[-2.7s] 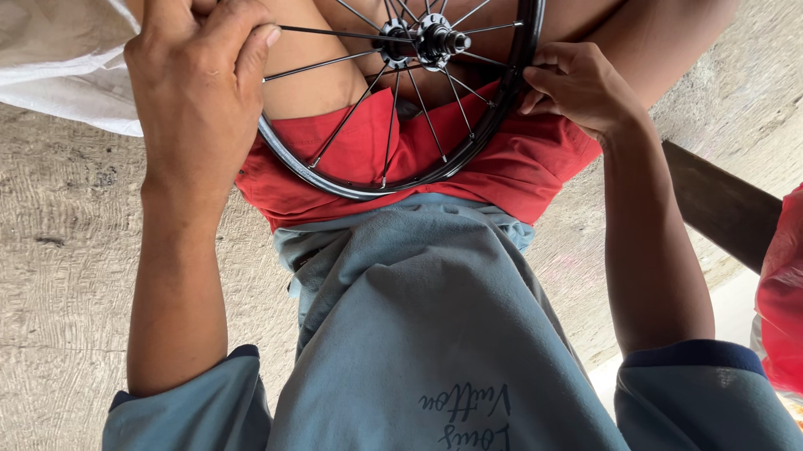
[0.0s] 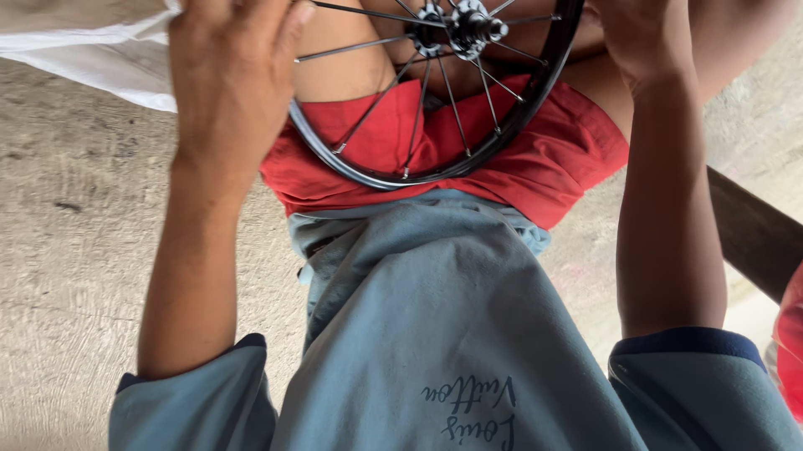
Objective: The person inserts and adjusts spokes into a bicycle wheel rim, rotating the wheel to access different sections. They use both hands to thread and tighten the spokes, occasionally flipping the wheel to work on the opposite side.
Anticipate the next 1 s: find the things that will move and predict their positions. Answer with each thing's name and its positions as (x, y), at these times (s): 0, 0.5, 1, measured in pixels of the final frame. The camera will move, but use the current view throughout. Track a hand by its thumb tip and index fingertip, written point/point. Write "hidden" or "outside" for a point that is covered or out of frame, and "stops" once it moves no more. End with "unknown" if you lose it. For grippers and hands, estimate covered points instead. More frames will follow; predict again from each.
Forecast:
left hand: (304, 14)/outside (310, 4)/outside (280, 6)/outside

